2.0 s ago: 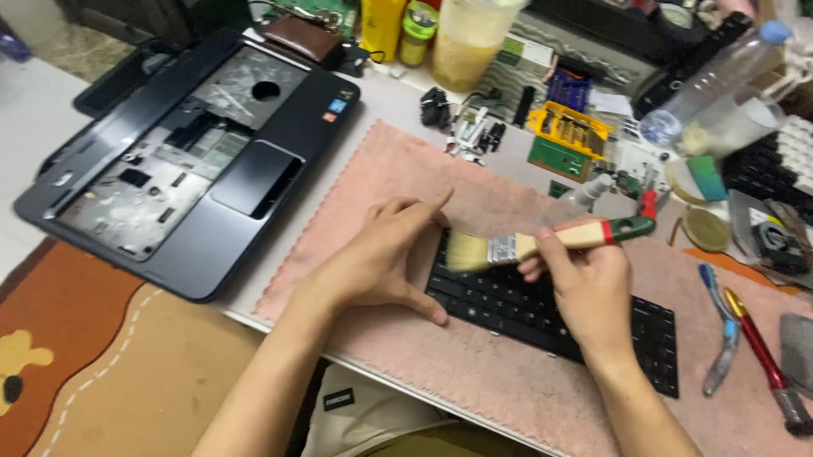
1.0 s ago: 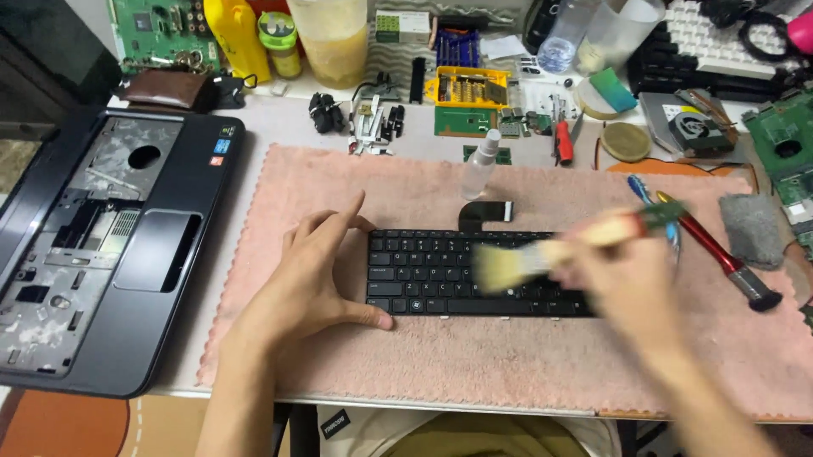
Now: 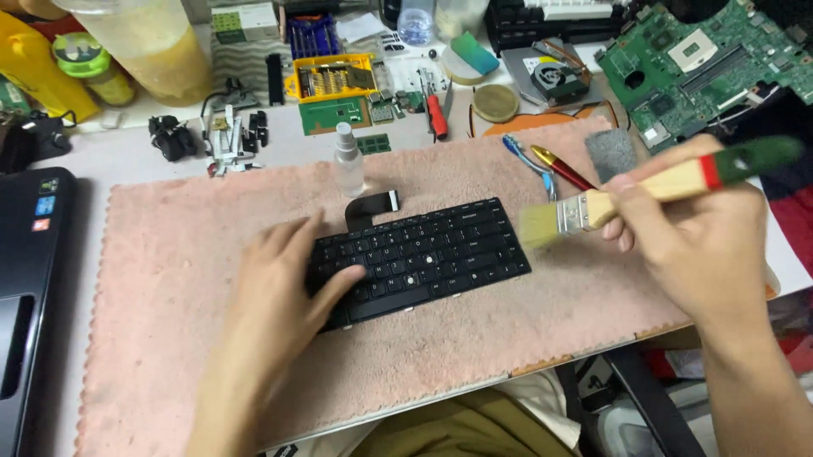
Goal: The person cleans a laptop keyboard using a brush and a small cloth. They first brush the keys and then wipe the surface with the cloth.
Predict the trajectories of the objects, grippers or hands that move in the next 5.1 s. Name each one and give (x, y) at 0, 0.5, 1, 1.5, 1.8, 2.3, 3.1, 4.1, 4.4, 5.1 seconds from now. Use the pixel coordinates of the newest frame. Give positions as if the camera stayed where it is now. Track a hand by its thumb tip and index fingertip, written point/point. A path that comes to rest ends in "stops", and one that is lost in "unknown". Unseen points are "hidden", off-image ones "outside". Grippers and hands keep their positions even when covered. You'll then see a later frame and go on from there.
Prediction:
black laptop keyboard: (406, 267) (390, 266) (409, 251) (412, 296) (407, 297) (396, 307) (410, 301) (379, 286) (377, 282) (367, 283)
wooden paintbrush with green tip: (642, 194) (636, 215) (708, 198) (396, 243) (397, 240) (413, 240) (364, 303) (513, 166) (499, 186) (494, 178)
small clear spray bottle: (349, 163) (349, 163) (349, 163) (349, 163) (349, 163) (349, 163) (349, 163) (349, 163) (349, 163) (361, 204)
left hand: (361, 270)/(322, 213) (373, 262)/(355, 221) (351, 279)/(377, 246) (388, 346)/(395, 335) (384, 358)/(397, 332) (383, 366)/(396, 342) (391, 369)/(399, 354) (341, 248)/(345, 230) (344, 244)/(335, 220) (63, 277)/(119, 249)
right hand: (617, 180)/(628, 182) (631, 202)/(633, 206) (737, 179)/(758, 175) (385, 233)/(394, 229) (389, 235)/(390, 238) (398, 240)/(403, 228) (349, 303)/(359, 299) (483, 142)/(510, 116) (447, 141)/(457, 93) (349, 211)/(320, 171)

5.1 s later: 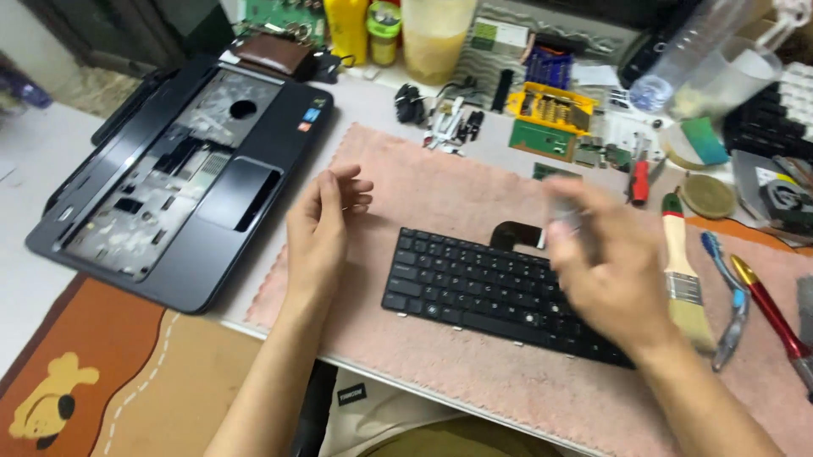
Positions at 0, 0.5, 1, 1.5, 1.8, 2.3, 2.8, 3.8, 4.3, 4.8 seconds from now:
small clear spray bottle: (572, 228) hidden hidden hidden hidden hidden (807, 255) (614, 168) stops
red and gold brush: (777, 324) (777, 324) (777, 324) (777, 324) (777, 324) (777, 324) (777, 324) (773, 324) outside (556, 190)
left hand: (327, 173)/(358, 171) (298, 179)/(353, 171) (303, 179)/(362, 180) (308, 178)/(365, 187) (310, 177)/(362, 187) (307, 178)/(355, 190) (437, 242)/(442, 237) (423, 241)/(424, 210) (406, 259)/(392, 201) (401, 328)/(387, 198)
right hand: (557, 229)/(552, 185) (482, 336)/(464, 320) (532, 354)/(509, 343) (624, 344)/(593, 331) (652, 290)/(628, 270) (703, 341)/(660, 332) outside/(782, 254) (758, 330)/(783, 341) (763, 288)/(803, 287) (483, 229)/(479, 223)

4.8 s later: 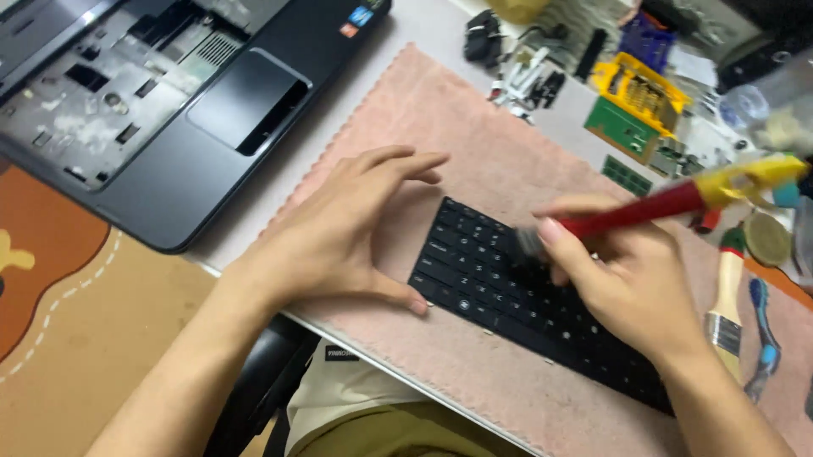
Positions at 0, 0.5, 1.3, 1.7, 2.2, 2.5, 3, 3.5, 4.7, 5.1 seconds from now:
black laptop keyboard: (540, 302) (530, 298) (542, 303) (541, 302) (542, 300) (545, 300) (551, 293) (556, 297) stops
red and gold brush: (661, 206) (541, 167) (510, 229) (504, 216) (505, 251) (518, 276) (522, 249) (530, 209) (511, 289) (521, 240)
left hand: (424, 323)/(443, 159) (424, 311)/(431, 154) (414, 297)/(435, 137) (413, 303)/(437, 145) (427, 338)/(443, 154) (430, 335)/(447, 153) (434, 335)/(456, 164) (441, 304)/(468, 164) (442, 293)/(469, 165) (441, 296)/(467, 167)
right hand: (547, 227)/(541, 217) (453, 198)/(446, 186) (436, 259)/(427, 244) (439, 228)/(437, 211) (427, 250)/(423, 230) (432, 263)/(426, 253) (448, 259)/(440, 246) (474, 224)/(464, 210) (470, 285)/(460, 279) (481, 243)/(471, 237)

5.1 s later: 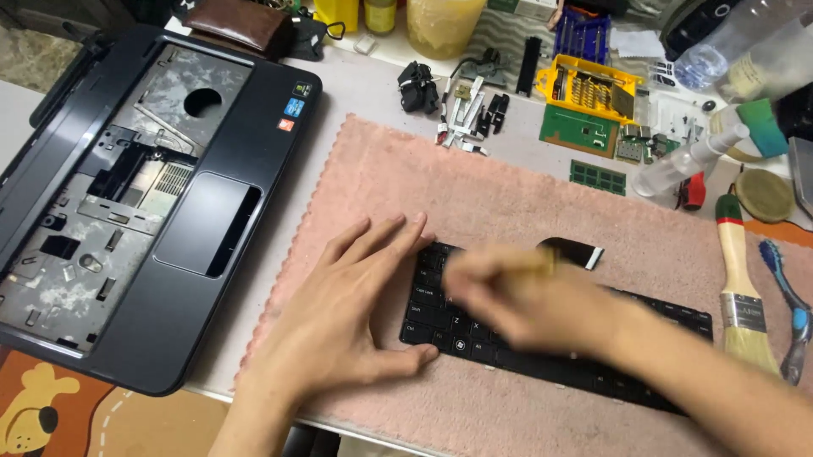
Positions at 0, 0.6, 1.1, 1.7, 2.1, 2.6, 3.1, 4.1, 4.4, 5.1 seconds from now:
red and gold brush: (508, 272) (485, 312) (531, 235) (533, 264) (550, 235) (543, 339) (525, 305) (533, 359) (565, 334) (609, 340)
left hand: (436, 361)/(426, 229) (434, 361)/(425, 224) (435, 358)/(426, 226) (433, 359)/(423, 224) (435, 357)/(430, 225) (432, 359)/(432, 232) (433, 359)/(425, 220) (432, 360)/(428, 218) (448, 361)/(439, 221) (507, 384)/(517, 221)
right hand: (464, 293)/(455, 287) (437, 342)/(430, 325) (475, 265)/(472, 269) (481, 293)/(485, 296) (499, 264)/(493, 259) (490, 347)/(485, 348) (490, 335)/(481, 332) (505, 392)/(496, 378) (514, 332)/(505, 326) (531, 364)/(513, 349)

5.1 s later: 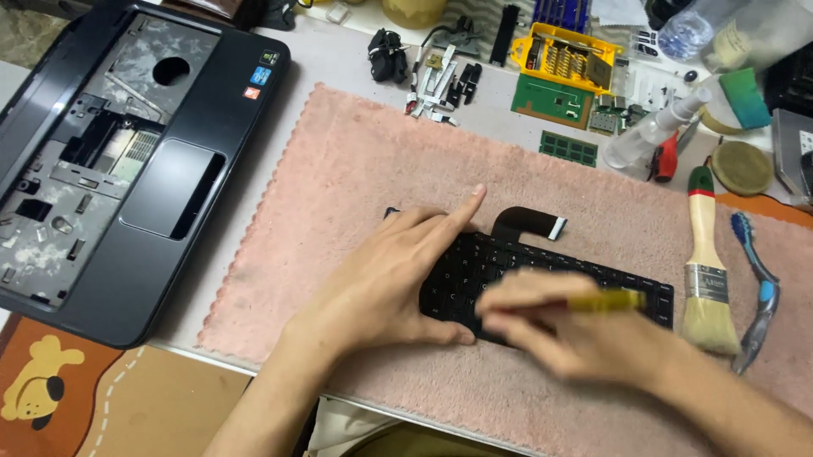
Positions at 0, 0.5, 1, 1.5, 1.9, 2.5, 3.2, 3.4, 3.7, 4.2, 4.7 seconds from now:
black laptop keyboard: (521, 289) (524, 290) (525, 300) (537, 302) (525, 298) (524, 299) (525, 301) (529, 303) (520, 302) (520, 302) (508, 295)
red and gold brush: (565, 305) (560, 365) (559, 288) (561, 226) (562, 344) (575, 351) (610, 327) (624, 234) (626, 287) (632, 212) (655, 277)
left hand: (468, 349)/(478, 187) (468, 345)/(469, 220) (475, 350)/(469, 224) (469, 344)/(470, 222) (470, 344)/(472, 221) (471, 344)/(471, 224) (473, 337)/(502, 247) (485, 348)/(506, 290) (506, 345)/(498, 289) (501, 343)/(495, 288) (497, 341)/(492, 287)
right hand: (489, 328)/(474, 315) (489, 360)/(477, 346) (504, 297)/(497, 289) (521, 245)/(514, 239) (518, 352)/(514, 353) (536, 367)/(529, 360) (552, 345)/(543, 353) (570, 255)/(553, 253) (564, 302)/(564, 322) (576, 235)/(563, 237) (589, 286)/(568, 287)

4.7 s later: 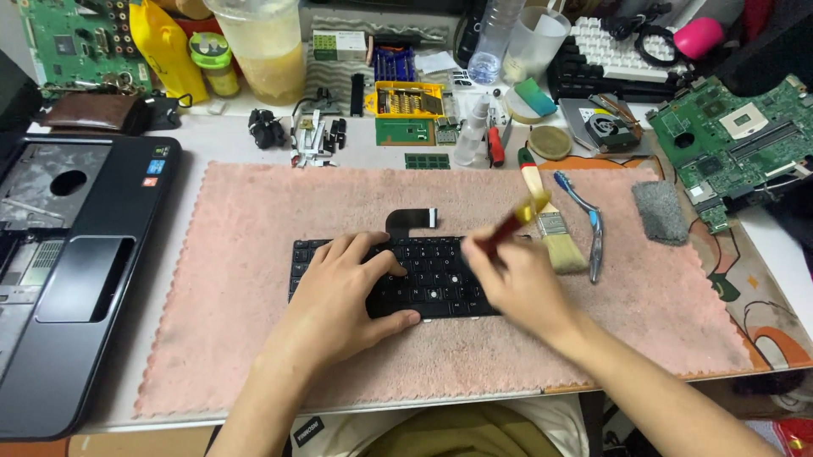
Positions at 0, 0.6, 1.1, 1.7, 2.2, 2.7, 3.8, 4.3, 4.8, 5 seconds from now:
red and gold brush: (507, 227) (522, 254) (529, 299) (537, 293) (532, 221) (531, 192) (575, 262) (592, 300) (574, 246) (597, 309)
right hand: (467, 250)/(457, 258) (475, 279)/(467, 289) (487, 308)/(484, 317) (496, 299)/(493, 322) (491, 239)/(487, 260) (496, 212)/(499, 222) (526, 278)/(520, 286) (538, 307)/(531, 308) (527, 257)/(519, 266) (542, 312)/(532, 314)

